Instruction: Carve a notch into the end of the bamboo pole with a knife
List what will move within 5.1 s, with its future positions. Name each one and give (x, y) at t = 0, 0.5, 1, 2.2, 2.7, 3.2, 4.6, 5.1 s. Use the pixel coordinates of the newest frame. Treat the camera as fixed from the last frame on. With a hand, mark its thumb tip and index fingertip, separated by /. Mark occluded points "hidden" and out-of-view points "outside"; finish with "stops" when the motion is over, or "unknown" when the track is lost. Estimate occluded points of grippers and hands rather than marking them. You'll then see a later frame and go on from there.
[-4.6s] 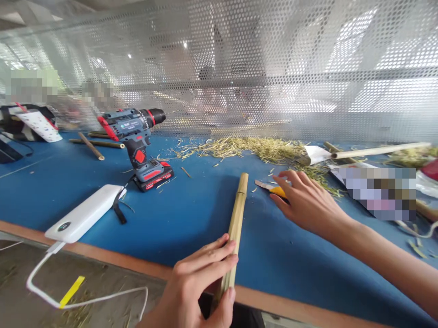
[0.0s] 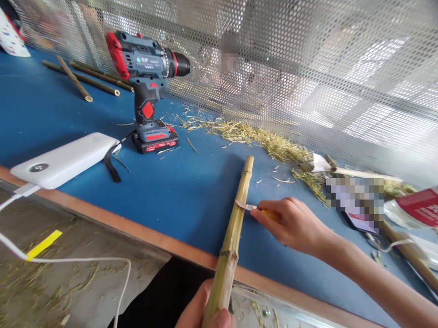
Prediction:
green bamboo pole: hidden hidden (231, 248) hidden (235, 189) (249, 182) (255, 151) (264, 150)
yellow utility knife: (268, 214) (266, 211) (272, 211) (303, 204) (323, 198) stops
right hand: (250, 212)/(274, 228) (245, 204)/(264, 219) (244, 197)/(257, 208) (272, 195)/(278, 202) (312, 157)/(320, 160) (318, 157)/(324, 153) unknown

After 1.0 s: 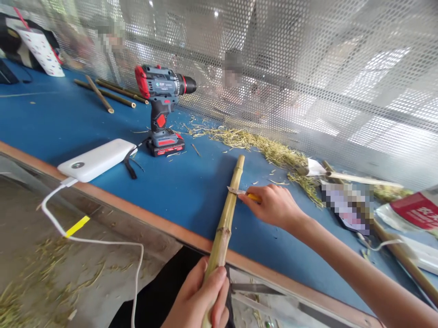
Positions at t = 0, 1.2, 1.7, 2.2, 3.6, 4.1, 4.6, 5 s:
green bamboo pole: (224, 231) hidden (229, 184) (241, 179) (249, 155) (256, 154) (259, 158) (253, 155)
yellow utility knife: (253, 197) (280, 195) (295, 189) stops
right hand: (239, 195)/(251, 205) (265, 194)/(271, 201) (303, 161)/(311, 164) (311, 161)/(317, 158) unknown

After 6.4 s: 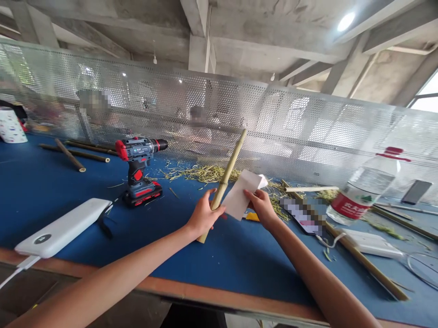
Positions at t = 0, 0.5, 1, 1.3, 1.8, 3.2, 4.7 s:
green bamboo pole: (222, 187) (238, 198) (248, 208) (257, 207) (263, 211) (254, 196) (239, 205)
piece of sandpaper: (242, 194) (263, 173) (271, 178) (292, 175) (313, 179) (265, 182) (248, 182)
left hand: (227, 204)/(219, 192) (235, 213)/(226, 191) (242, 227)/(233, 206) (242, 227)/(237, 215) (247, 228)/(244, 223) (243, 214)/(240, 208) (222, 230)/(215, 213)
right hand: (243, 189)/(245, 192) (280, 170)/(262, 170) (271, 172)/(269, 174) (297, 168)/(293, 171) (326, 163)/(311, 178) (270, 163)/(265, 176) (246, 186)/(241, 192)

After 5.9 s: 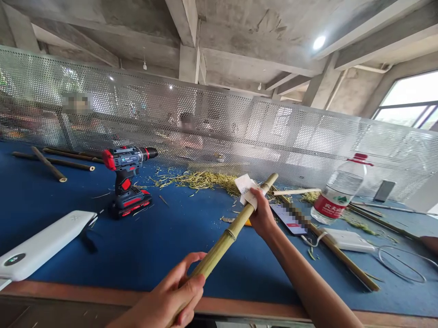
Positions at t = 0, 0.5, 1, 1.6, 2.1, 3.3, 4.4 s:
green bamboo pole: (232, 233) (235, 238) (237, 221) (245, 241) (236, 236) (234, 224) (232, 252)
piece of sandpaper: (247, 190) (257, 188) (240, 191) (265, 186) (235, 209) hidden (257, 190)
left hand: (203, 269)/(205, 264) (203, 286)/(198, 255) (211, 261)/(202, 241) (207, 273)/(223, 283) (213, 266)/(210, 258) (215, 256)/(209, 239) (202, 298)/(202, 272)
right hand: (249, 187)/(250, 193) (262, 183)/(263, 186) (244, 188)/(244, 192) (264, 189)/(264, 194) (242, 204)/(247, 212) unknown

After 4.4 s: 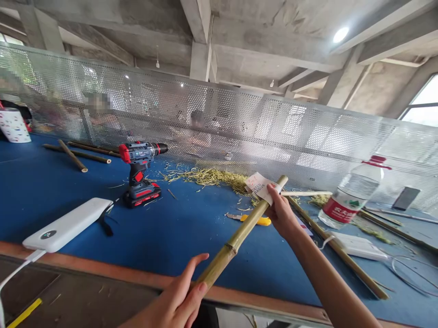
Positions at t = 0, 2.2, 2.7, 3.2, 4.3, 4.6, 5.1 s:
green bamboo pole: (235, 244) (230, 253) (235, 258) (237, 247) (232, 247) (234, 244) (234, 248)
piece of sandpaper: (262, 188) (260, 194) (265, 196) (252, 206) (265, 195) (255, 188) (263, 186)
left hand: (204, 282)/(205, 261) (195, 296)/(205, 270) outside/(212, 290) (217, 279)/(212, 266) (213, 290)/(205, 268) (217, 287)/(204, 264) (210, 291)/(200, 268)
right hand: (266, 184)/(272, 199) (263, 187)/(264, 196) (276, 184)/(276, 194) (273, 193)/(261, 197) (269, 186)/(265, 188) (265, 188)/(254, 185) (266, 187)/(260, 186)

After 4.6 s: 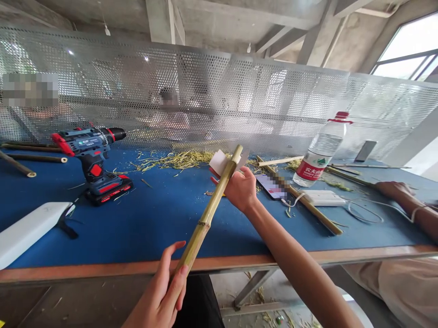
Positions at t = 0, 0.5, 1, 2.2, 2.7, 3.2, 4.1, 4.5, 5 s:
green bamboo pole: (206, 221) (208, 225) (205, 225) (221, 237) (220, 230) (212, 225) (241, 168) (207, 164) (195, 200)
piece of sandpaper: (225, 164) (234, 161) (228, 171) (255, 169) (243, 168) (230, 167) (233, 153) (224, 165) (212, 194)
left hand: (188, 265)/(181, 245) (182, 270)/(178, 250) (175, 270)/(168, 253) unknown
right hand: (235, 162)/(224, 161) (238, 161)/(231, 161) (231, 163)/(227, 166) (263, 164)/(254, 165) unknown

